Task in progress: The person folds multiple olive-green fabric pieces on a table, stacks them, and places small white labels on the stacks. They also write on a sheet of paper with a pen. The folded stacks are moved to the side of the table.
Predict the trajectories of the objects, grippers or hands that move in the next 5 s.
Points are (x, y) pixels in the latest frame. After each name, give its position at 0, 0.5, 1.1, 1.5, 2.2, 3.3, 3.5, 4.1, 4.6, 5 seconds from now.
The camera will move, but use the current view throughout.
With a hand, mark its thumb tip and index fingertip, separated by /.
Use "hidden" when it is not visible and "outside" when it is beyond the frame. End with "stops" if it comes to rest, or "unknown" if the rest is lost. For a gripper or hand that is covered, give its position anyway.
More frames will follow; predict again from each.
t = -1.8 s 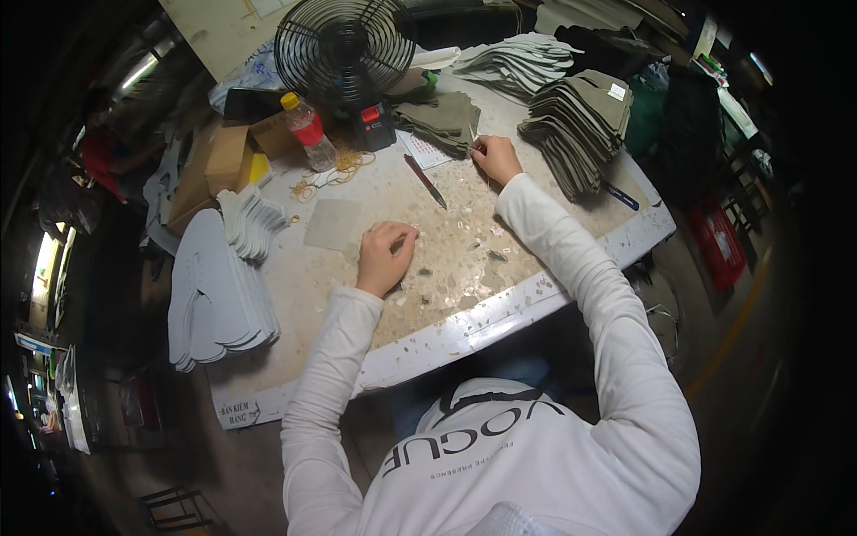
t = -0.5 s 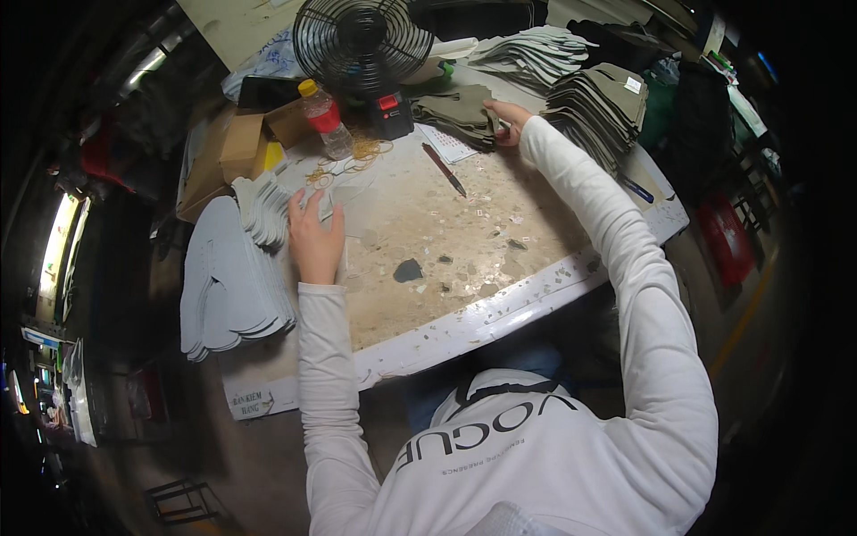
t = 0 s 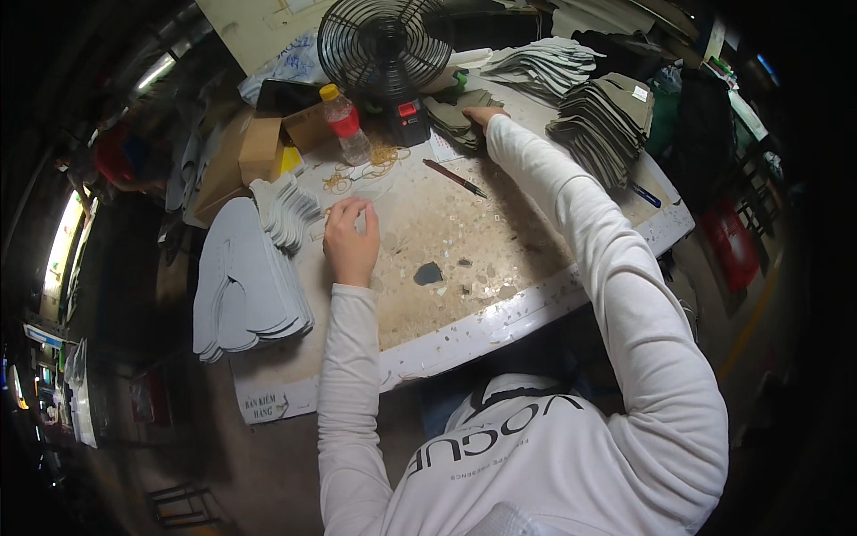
stack of olive-green fabric pieces: (462, 117) (474, 97) (416, 235) (393, 277) (403, 271) (417, 288) (416, 281) (407, 272) (407, 271) (418, 288)
white sheet with red stickers: (449, 147) (449, 147) (449, 147) (492, 138) (474, 136) stops
left hand: (367, 206)/(364, 203) (372, 211)/(373, 208) (410, 260)/(423, 234) (381, 300)/(387, 278) (400, 339)/(398, 285) (396, 339)/(392, 286) (394, 341)/(389, 291) (398, 338)/(394, 286) (400, 338)/(394, 284) (396, 338)/(385, 288)
right hand: (459, 109)/(482, 116) (477, 78)/(488, 87) (436, 273)/(416, 243) (474, 185)/(476, 156) (448, 317)/(426, 294) (492, 228)/(480, 207) (555, 214)/(552, 198) (449, 307)/(444, 293) (447, 310)/(439, 298) (522, 212)/(503, 194)

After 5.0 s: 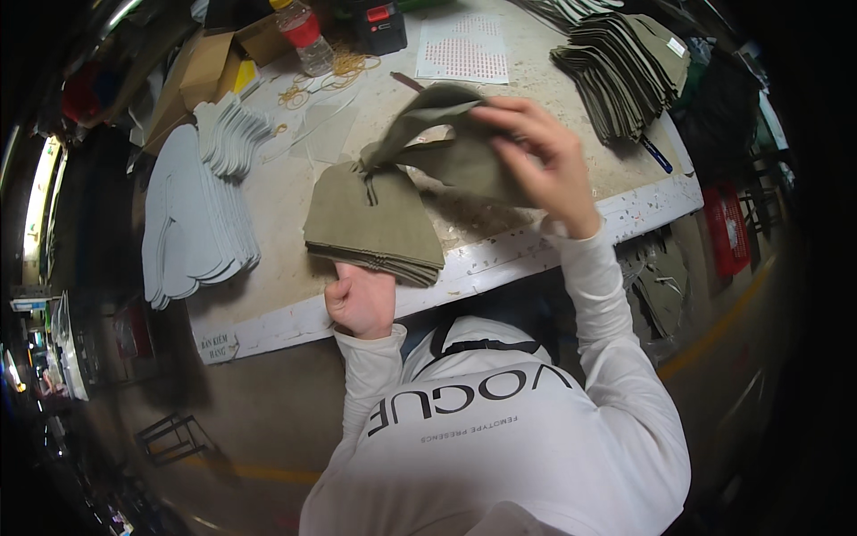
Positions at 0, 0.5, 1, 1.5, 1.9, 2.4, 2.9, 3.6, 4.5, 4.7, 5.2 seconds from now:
right hand: (505, 146)/(483, 120) (547, 152)/(550, 133) (513, 169)/(518, 156) (411, 241)/(400, 227) (420, 225)/(382, 204) (560, 159)/(549, 136) (418, 255)/(404, 229) (415, 261)/(393, 235) (474, 193)/(439, 153) (553, 155)/(539, 121) (569, 163)/(562, 132)

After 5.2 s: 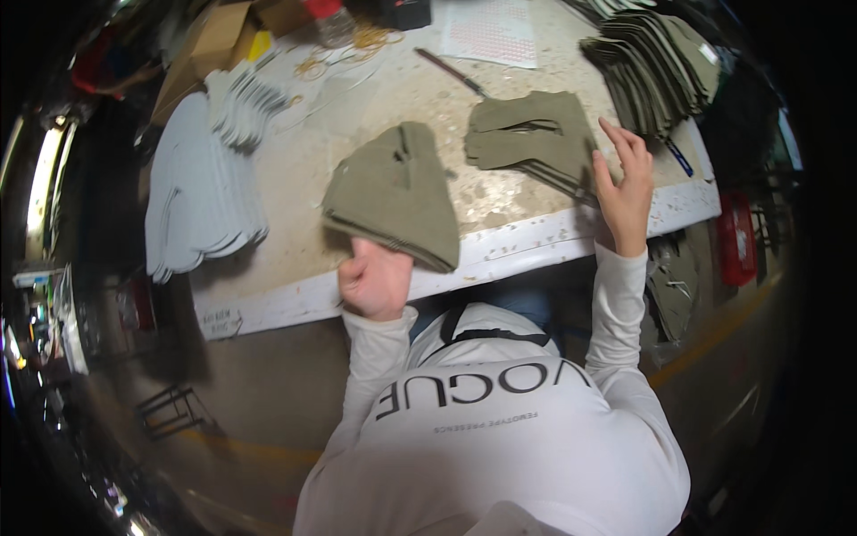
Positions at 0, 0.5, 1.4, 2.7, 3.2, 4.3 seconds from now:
right hand: (594, 156)/(590, 123) (428, 236)/(418, 213) (428, 247)/(417, 227) (597, 143)/(591, 122) (420, 249)/(415, 225) (578, 140)/(567, 103)

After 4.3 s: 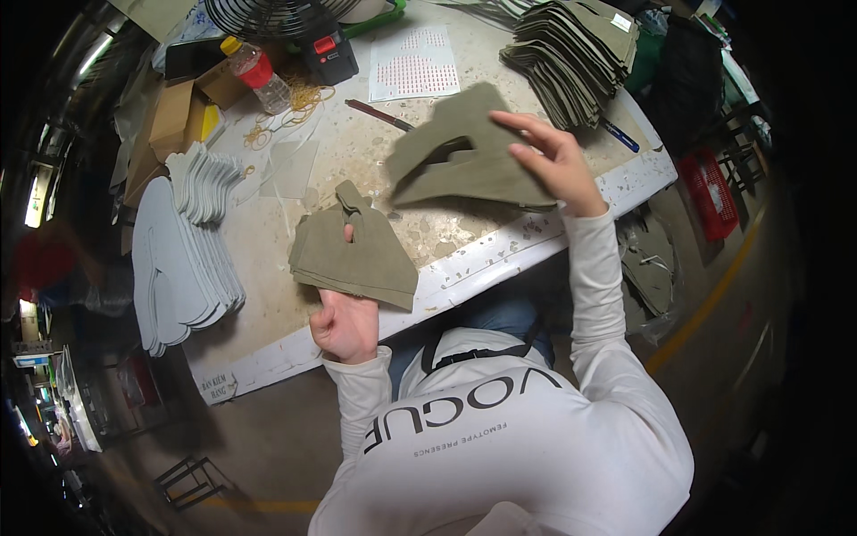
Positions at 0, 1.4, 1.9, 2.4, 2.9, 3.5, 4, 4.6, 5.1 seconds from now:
stack of olive-green fabric pieces: (352, 252) (346, 253) (347, 251) (343, 231) (345, 219) (486, 153) (466, 166) (360, 258) (352, 263)
left hand: (330, 309)/(319, 235) (332, 308)/(317, 232) (334, 309)/(317, 233) (332, 307)/(322, 237) (335, 301)/(319, 241) (342, 293)/(333, 235) (448, 268)/(452, 228) (318, 299)/(316, 275) (325, 346)/(364, 316)
right hand: (506, 153)/(488, 120) (436, 210)/(395, 179) (521, 153)/(511, 123) (358, 289)/(350, 275) (368, 270)/(360, 253) (538, 153)/(520, 126) (517, 164)/(520, 163) (393, 221)/(397, 209) (312, 116)/(312, 112)

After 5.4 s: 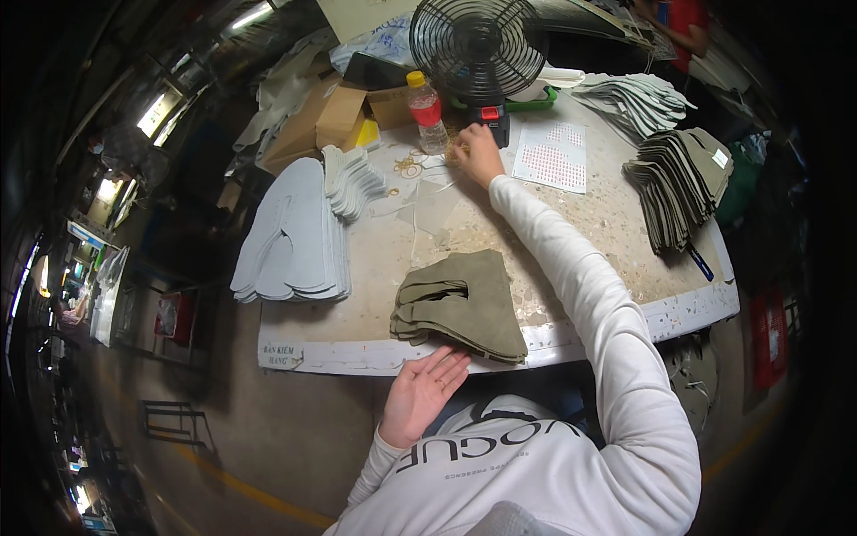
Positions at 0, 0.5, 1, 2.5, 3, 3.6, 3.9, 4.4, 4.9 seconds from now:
stack of olive-green fabric pieces: (459, 301) (459, 301) (449, 306) (477, 340) (506, 383) (461, 305) (528, 376) (466, 272) (505, 296)
yellow rubber band: (454, 150) hidden hidden (546, 323) (541, 326) (493, 330) (567, 354) (496, 275) (539, 311)
thin white tie strip: (415, 205) (415, 205) (415, 205) (415, 205) (415, 205) (415, 205) (415, 205) (415, 194) (415, 186)
left hand: (423, 358)/(453, 349) (440, 351)/(461, 345) (435, 341)/(447, 334) (457, 365)/(470, 344) (475, 376)/(504, 366) (410, 316)/(450, 293) (497, 374)/(512, 356) (446, 285)/(462, 306) (406, 198)/(401, 197)
right hand: (454, 149)/(458, 146) (498, 238)/(490, 224) (483, 303)/(492, 263) (553, 280)/(488, 281) (549, 410)/(486, 339) (595, 300)/(506, 293) (601, 350)/(534, 292) (583, 309)/(573, 316) (582, 316)/(573, 317)

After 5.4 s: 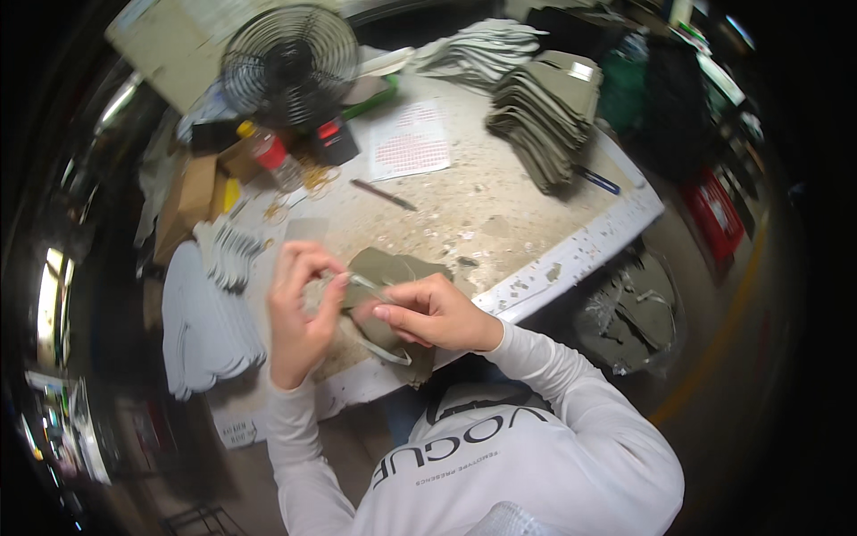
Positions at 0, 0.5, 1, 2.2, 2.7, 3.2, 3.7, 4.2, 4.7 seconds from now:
dark red pen: (383, 194) (383, 194) (383, 194) (369, 187) (389, 134) (388, 136) (412, 143) (419, 171) (402, 172)
small white label: hidden hidden hidden (304, 199) (296, 190) (284, 185) (303, 172) (392, 209) (385, 215)
left hand: (353, 288)/(349, 273) (285, 350)/(278, 338) (341, 372)/(340, 364) (308, 210)/(296, 202) (299, 194)/(288, 187) (282, 191)/(277, 193) (300, 186)/(296, 187) (386, 227)/(387, 214) (390, 233)/(390, 220)
right hand: (380, 314)/(364, 291) (791, 355)/(797, 344) (607, 134)/(607, 127) (382, 202)/(396, 193) (393, 155)/(401, 159) (392, 156)/(401, 159) (394, 154)/(396, 158) (374, 182)/(381, 181) (374, 197)/(391, 200)

